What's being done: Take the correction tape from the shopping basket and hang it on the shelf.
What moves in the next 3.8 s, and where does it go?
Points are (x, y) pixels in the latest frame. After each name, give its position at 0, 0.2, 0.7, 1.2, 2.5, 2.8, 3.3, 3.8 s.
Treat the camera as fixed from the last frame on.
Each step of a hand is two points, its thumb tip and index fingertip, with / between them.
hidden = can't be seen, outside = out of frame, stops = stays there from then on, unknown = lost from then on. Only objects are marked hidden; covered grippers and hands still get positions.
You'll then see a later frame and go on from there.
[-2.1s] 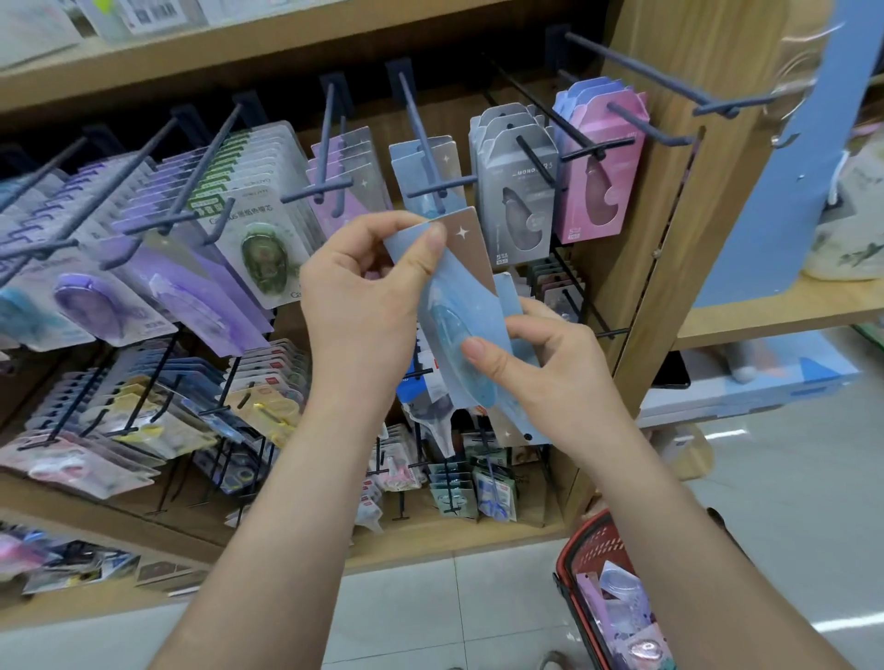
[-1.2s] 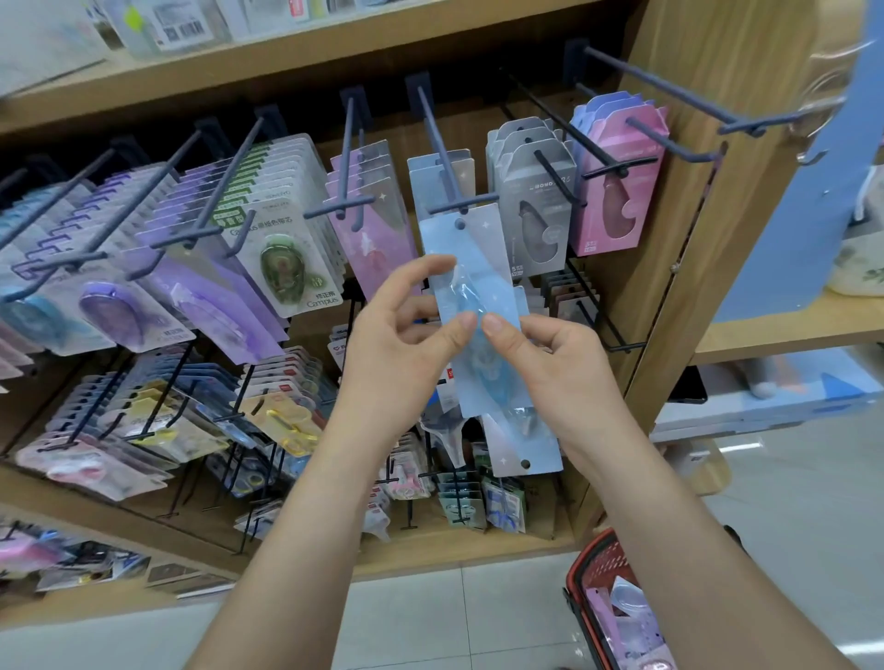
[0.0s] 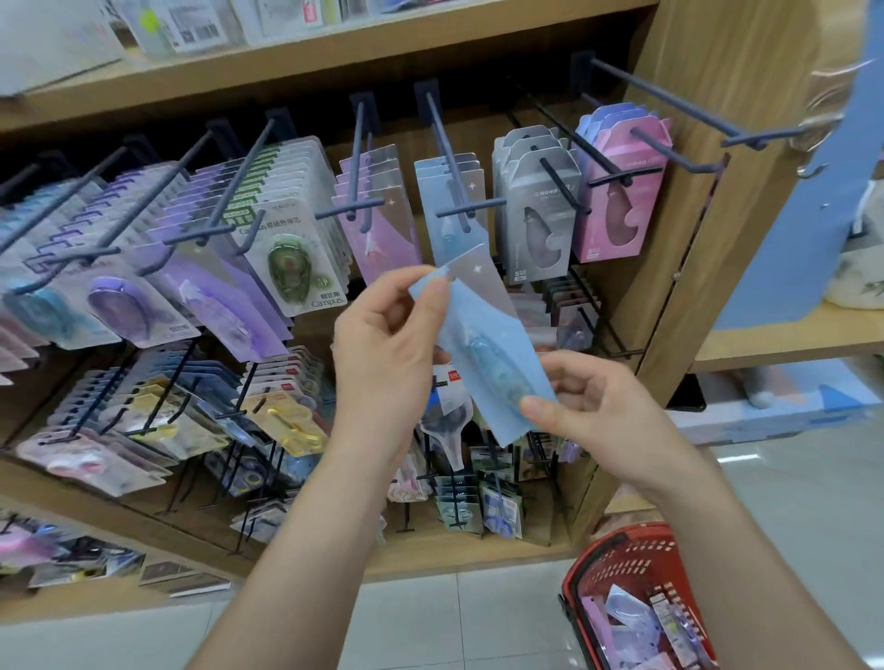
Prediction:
blue correction tape pack: (485, 345) (487, 322) (482, 312) (462, 276) hidden hidden hidden hidden
left hand: (436, 280)/(449, 281) (460, 244)/(460, 240) (456, 256)/(442, 216) (438, 298)/(443, 232) (633, 599)/(646, 607) (685, 638)/outside (612, 659)/(622, 649) (621, 643)/(619, 648)
right hand: (512, 404)/(509, 374) (509, 377)/(504, 360) (501, 358)/(497, 353) (519, 345)/(509, 326) outside outside outside outside

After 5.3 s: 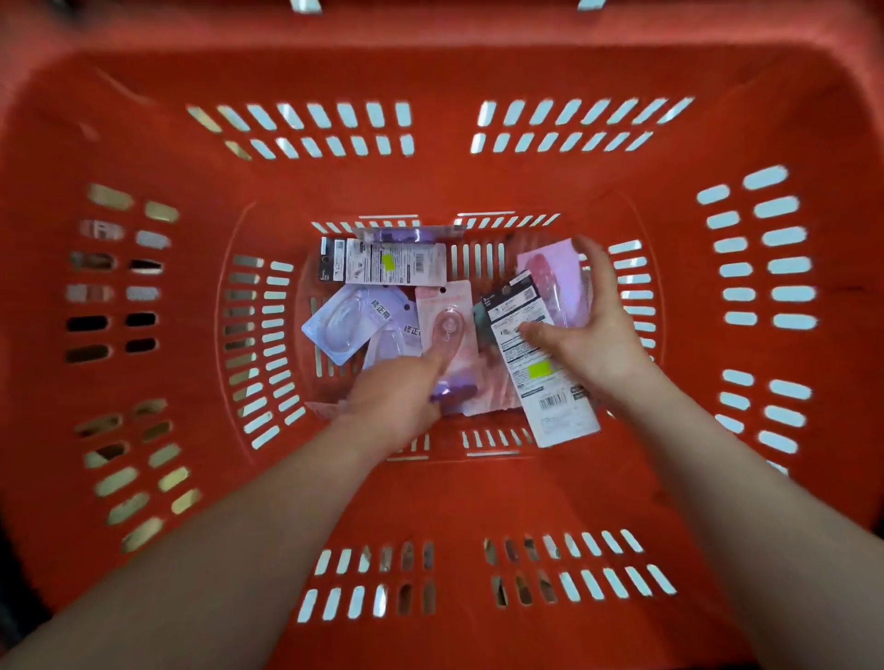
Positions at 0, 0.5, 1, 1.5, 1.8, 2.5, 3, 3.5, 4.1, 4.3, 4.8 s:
purple Campus correction tape on white card: (445, 391) (312, 405) hidden hidden hidden hidden hidden hidden hidden hidden hidden

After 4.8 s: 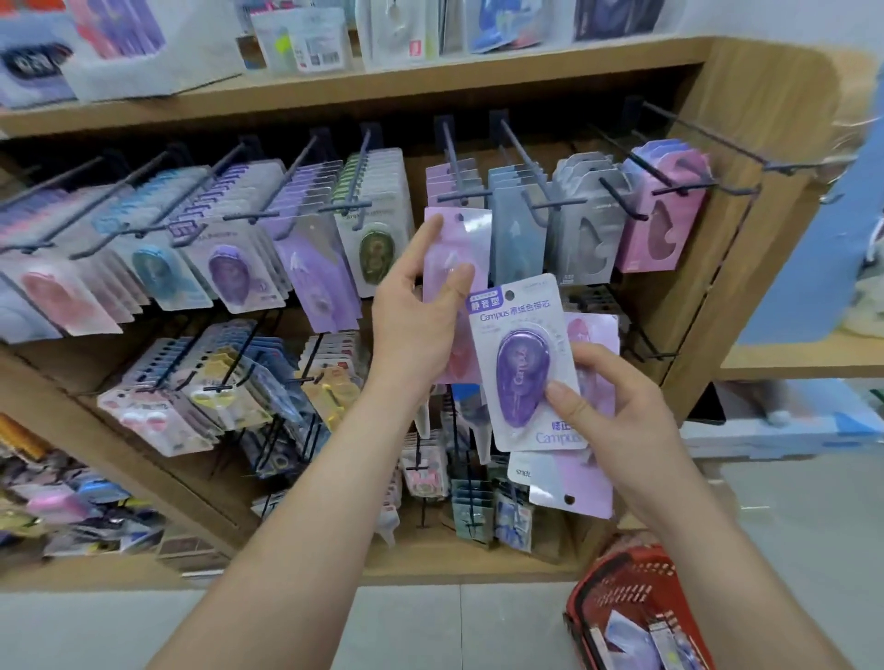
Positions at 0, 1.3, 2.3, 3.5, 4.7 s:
pink correction tape pack: (454, 290) (472, 239) (472, 239) hidden hidden
pink correction tape pack: (577, 414) (554, 385) (491, 398) (472, 293) (459, 254)
purple Campus correction tape on white card: (526, 365) (470, 351) (424, 329) (436, 352) (481, 423)
lavender correction tape pack: (522, 464) (529, 408) (595, 363) (524, 375) (482, 352)
left hand: (468, 267)/(438, 219) (479, 334)/(458, 318) (457, 375)/(446, 378) (469, 327)/(473, 333) (477, 353)/(484, 359)
right hand: (544, 386)/(542, 358) (543, 351)/(538, 306) (562, 362)/(539, 359) (485, 303)/(474, 333) (530, 349)/(543, 307)

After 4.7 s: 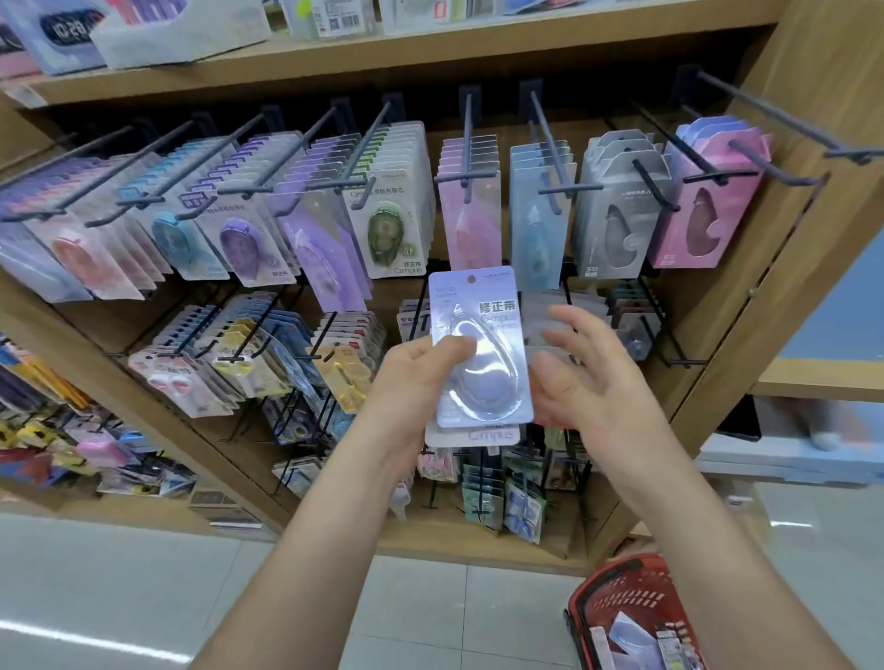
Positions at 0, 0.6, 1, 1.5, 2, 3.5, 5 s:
purple Campus correction tape on white card: (471, 421) (398, 410) (230, 439) (53, 470) (23, 388) (26, 286) (148, 291)
lavender correction tape pack: (479, 347) (424, 386) (249, 476) (59, 495) outside (3, 255) (5, 237)
left hand: (474, 348)/(481, 354) (390, 346)/(410, 344) (205, 433)/(222, 426) (28, 453)/(58, 443) outside (27, 263)/outside (160, 244)/(142, 247)
right hand: (521, 351)/(544, 305) (433, 398)/(430, 361) (274, 448)/(256, 443) (72, 492)/(65, 447) (39, 406)/(24, 404) (52, 321)/(55, 255) (149, 299)/(181, 301)

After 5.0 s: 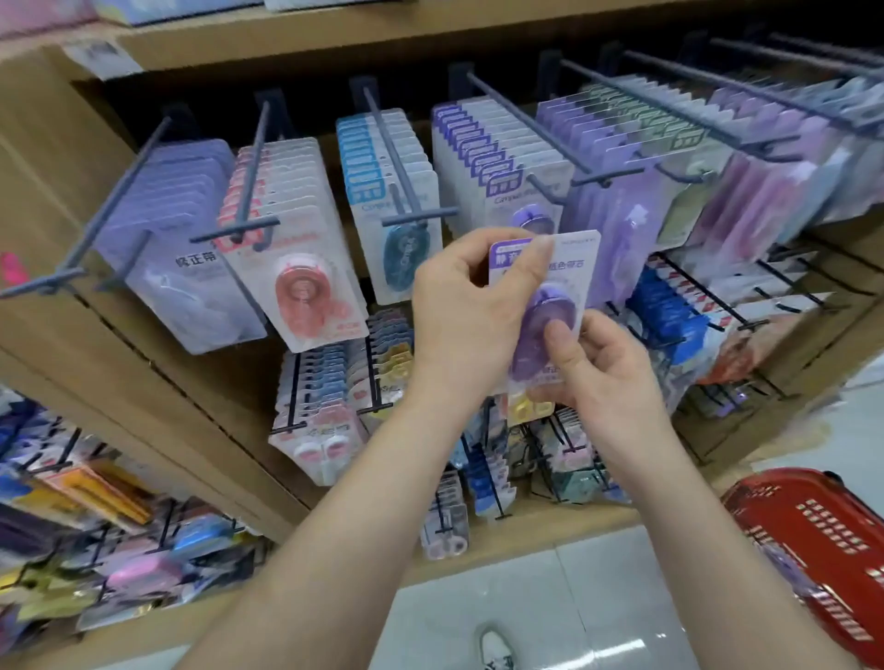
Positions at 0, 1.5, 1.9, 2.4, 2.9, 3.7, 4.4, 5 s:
purple Campus correction tape on white card: (543, 311) (518, 237) (525, 239) stops
lavender correction tape pack: hidden hidden hidden (723, 553) (723, 553) (723, 553) (723, 553) (735, 574)
white-backed Campus correction tape pack: hidden hidden hidden hidden outside (721, 599) (777, 598) (795, 630)
coral pink correction tape pack: hidden hidden hidden (796, 612) (796, 612) (764, 612) (800, 620) (774, 609)
left hand: (541, 243)/(543, 248) (511, 280)/(479, 237) (532, 460)/(551, 454) (781, 623)/(823, 647) outside (719, 593)/(731, 577) (774, 584)/(775, 581) (739, 566)/(727, 543)
right hand: (548, 321)/(530, 321) (588, 340)/(578, 330) (724, 558)/(708, 538) outside outside (767, 609)/(788, 624) (795, 593)/(798, 603) (790, 617)/(793, 617)

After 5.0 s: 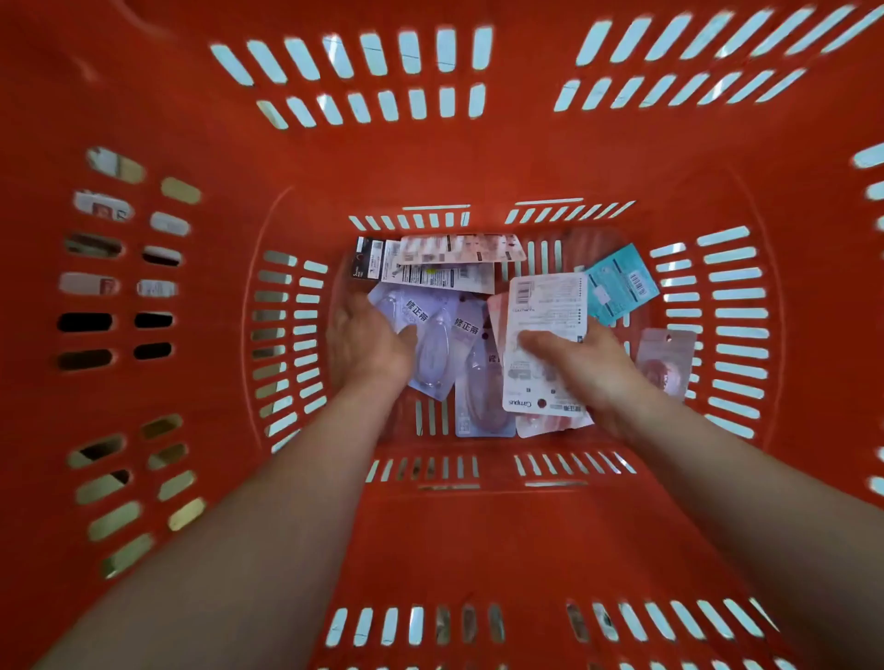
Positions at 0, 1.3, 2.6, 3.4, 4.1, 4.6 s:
lavender correction tape pack: (418, 338) (493, 345) hidden hidden hidden hidden
lavender correction tape pack: (481, 373) (505, 409) hidden hidden hidden hidden
white-backed Campus correction tape pack: (546, 344) (560, 387) hidden hidden hidden hidden
left hand: (407, 325)/(363, 300) (527, 360)/(485, 341) unknown
right hand: (524, 338)/(527, 321) (555, 382)/(525, 353) unknown

